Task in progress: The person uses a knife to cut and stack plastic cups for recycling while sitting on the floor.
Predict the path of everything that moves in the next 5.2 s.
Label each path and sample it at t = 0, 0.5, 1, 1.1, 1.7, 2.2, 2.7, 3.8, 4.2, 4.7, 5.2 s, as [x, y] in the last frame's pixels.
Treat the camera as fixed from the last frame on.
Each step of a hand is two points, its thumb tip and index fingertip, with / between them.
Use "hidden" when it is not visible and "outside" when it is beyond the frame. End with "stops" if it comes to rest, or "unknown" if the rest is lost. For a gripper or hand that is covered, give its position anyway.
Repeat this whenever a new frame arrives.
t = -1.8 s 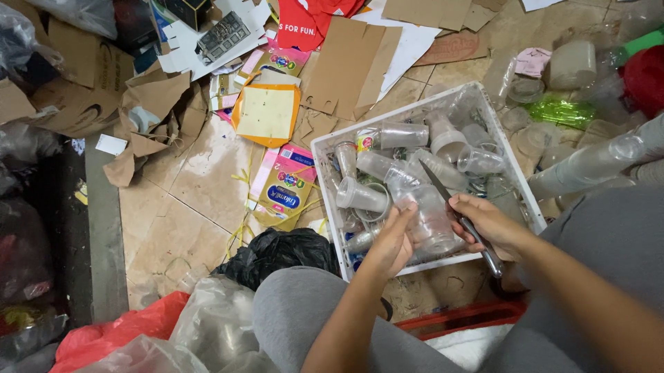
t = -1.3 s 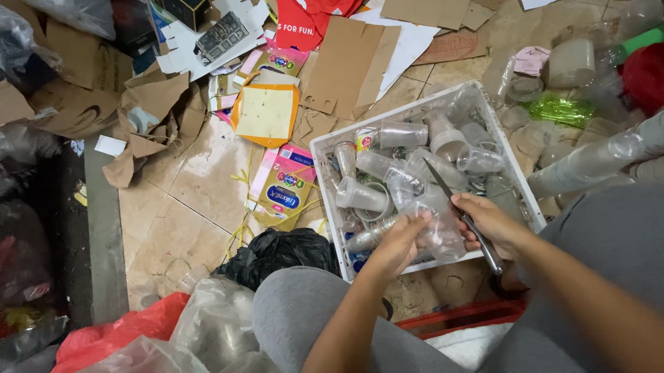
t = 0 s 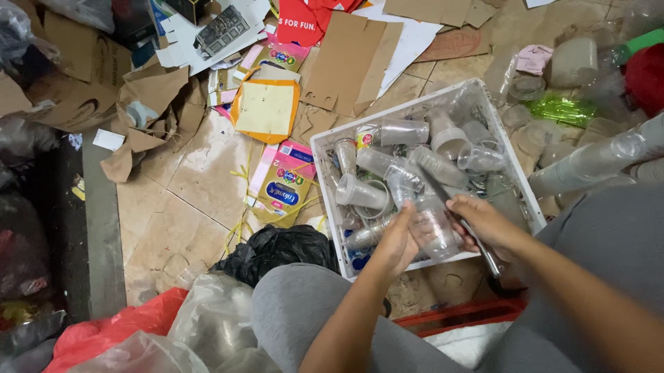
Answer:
clear plastic cup: [434, 228] [432, 225] [434, 228] [434, 228] [434, 226] [434, 228] [433, 226] [420, 224] [431, 229] [420, 224] [418, 222]
left hand: [404, 199]/[415, 212] [398, 196]/[411, 208] [407, 198]/[415, 207] [407, 199]/[414, 208] [403, 197]/[413, 211] [408, 202]/[413, 213] [406, 199]/[406, 205] [395, 187]/[397, 199] [408, 197]/[410, 204] [397, 188]/[402, 197] [392, 187]/[400, 196]
right hand: [452, 203]/[453, 213] [450, 200]/[453, 212] [451, 200]/[452, 211] [451, 200]/[451, 211] [451, 203]/[453, 214] [447, 203]/[451, 214] [450, 206]/[454, 216] [443, 207]/[446, 217] [445, 204]/[447, 213] [455, 193]/[453, 197] [447, 198]/[446, 206]

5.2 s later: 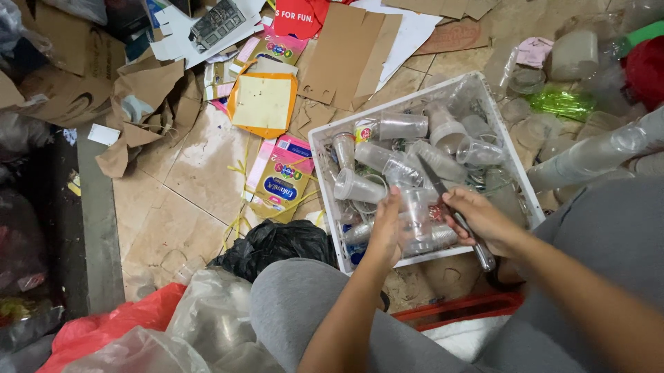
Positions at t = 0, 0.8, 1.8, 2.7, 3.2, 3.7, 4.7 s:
kitchen knife: [454, 211] [452, 214] [453, 213] [451, 215] [465, 189] [458, 189] [468, 187]
clear plastic cup: [417, 220] [422, 221] [430, 225] [421, 220] [416, 224] [424, 233] [420, 207]
left hand: [392, 185]/[399, 194] [388, 190]/[416, 199] [401, 189]/[418, 205] [395, 187]/[406, 200] [388, 182]/[413, 195] [413, 192]/[418, 197] [444, 228]/[418, 181]
right hand: [446, 196]/[445, 203] [443, 199]/[442, 207] [444, 197]/[447, 208] [441, 202]/[445, 211] [453, 184]/[460, 181] [444, 211]/[452, 182] [447, 211]/[456, 184]

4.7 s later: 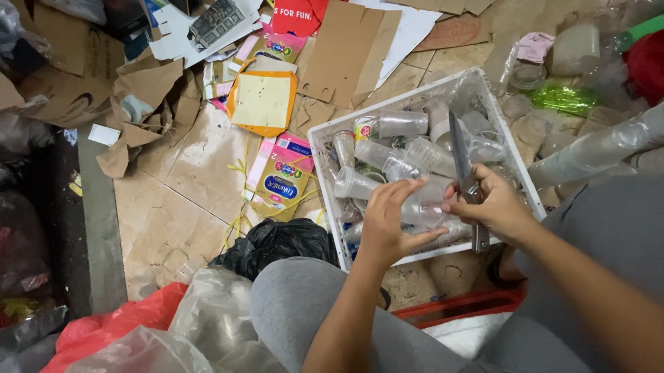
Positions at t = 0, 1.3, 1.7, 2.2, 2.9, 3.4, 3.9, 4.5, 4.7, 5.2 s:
left hand: [446, 226]/[419, 180] [444, 224]/[417, 180] [448, 228]/[418, 186] [446, 224]/[418, 190] [444, 232]/[401, 191] [446, 228]/[407, 187] [449, 229]/[417, 182] [447, 231]/[421, 188] [449, 231]/[421, 188] [449, 228]/[416, 186]
right hand: [449, 209]/[457, 182] [450, 200]/[461, 181] [448, 200]/[461, 183] [445, 197]/[459, 183] [448, 198]/[462, 182] [458, 187]/[464, 181] [458, 188]/[462, 180] [455, 190]/[459, 182] stops

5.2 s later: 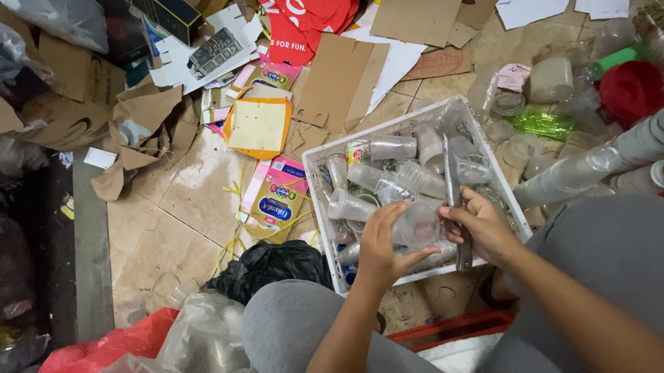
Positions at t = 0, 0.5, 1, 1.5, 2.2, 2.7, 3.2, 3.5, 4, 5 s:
kitchen knife: [456, 202] [455, 205] [455, 204] [454, 204] [452, 207] [452, 205] [453, 205] [451, 205] [450, 208] [439, 212]
clear plastic cup: [415, 225] [413, 224] [407, 221] [405, 221] [403, 220] [412, 221] [410, 221] [410, 221] [410, 222] [400, 227]
left hand: [438, 245]/[406, 205] [438, 247]/[401, 204] [433, 246]/[392, 204] [432, 242]/[390, 205] [430, 237]/[390, 203] [433, 235]/[395, 198] [416, 220]/[395, 195] [415, 221]/[394, 197] [421, 222]/[397, 197] [370, 207]/[389, 199]
right hand: [444, 211]/[448, 202] [436, 221]/[445, 205] [436, 230]/[447, 204] [435, 228]/[447, 204] [433, 227]/[445, 207] [433, 225]/[445, 207] [433, 222]/[445, 205] [433, 224]/[444, 208] [431, 227]/[442, 210] [442, 204]/[431, 204]

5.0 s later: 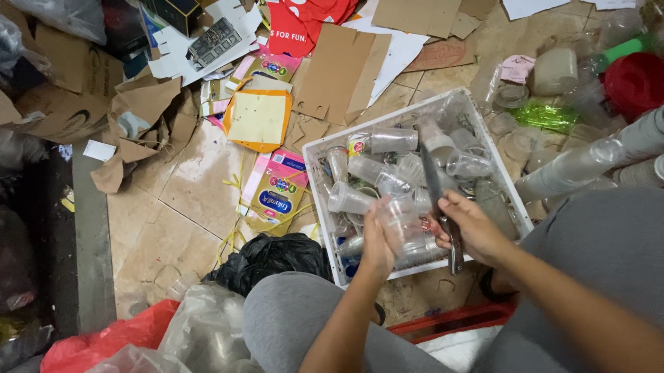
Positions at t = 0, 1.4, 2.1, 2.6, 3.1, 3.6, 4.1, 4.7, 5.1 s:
kitchen knife: [440, 207] [442, 217] [445, 213] [446, 217] stops
clear plastic cup: [400, 223] [413, 232] stops
left hand: [371, 203]/[389, 195] [391, 209]/[390, 211] [407, 211]/[387, 188] [408, 208]/[384, 188] [404, 204]/[372, 185] [408, 207]/[378, 186] [403, 206]/[378, 190] [415, 209]/[384, 187] [409, 206]/[381, 189]
right hand: [443, 200]/[432, 200] [436, 202]/[435, 216] [440, 199]/[437, 208] [439, 201]/[438, 213] [440, 198]/[441, 214] [440, 201]/[440, 214] [440, 201]/[440, 213] [441, 202]/[441, 215] [439, 204]/[439, 219]

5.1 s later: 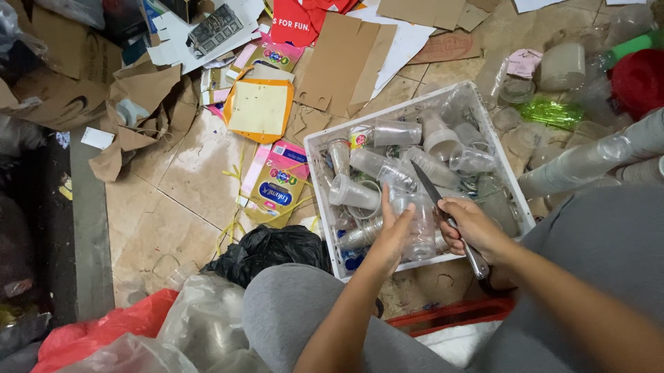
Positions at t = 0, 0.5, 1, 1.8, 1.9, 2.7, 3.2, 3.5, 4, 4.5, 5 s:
kitchen knife: [448, 218] [450, 213] [458, 204] [463, 200] [463, 200] [462, 200] [461, 198] [470, 193] [464, 194] [472, 189] [450, 204]
clear plastic cup: [418, 227] [417, 227] [416, 239] [417, 239] [416, 239] [416, 239] [416, 240] [418, 237] [414, 210] [411, 197] [356, 197]
left hand: [412, 203]/[384, 185] [413, 203]/[384, 183] [416, 220]/[397, 203] [412, 219]/[401, 204] [412, 219]/[404, 205] [414, 218]/[409, 206] [414, 214]/[409, 209] [416, 217]/[406, 208] [420, 224]/[418, 189] [380, 199]/[400, 202] [337, 189]/[354, 186]
right hand: [442, 201]/[441, 216] [443, 196]/[441, 209] [436, 218]/[440, 203] [441, 214]/[447, 198] [441, 212]/[445, 198] [438, 217]/[443, 196] [438, 210]/[450, 195] [446, 200]/[461, 190] [442, 202]/[453, 193] [445, 197]/[462, 186] [455, 188]/[444, 202]

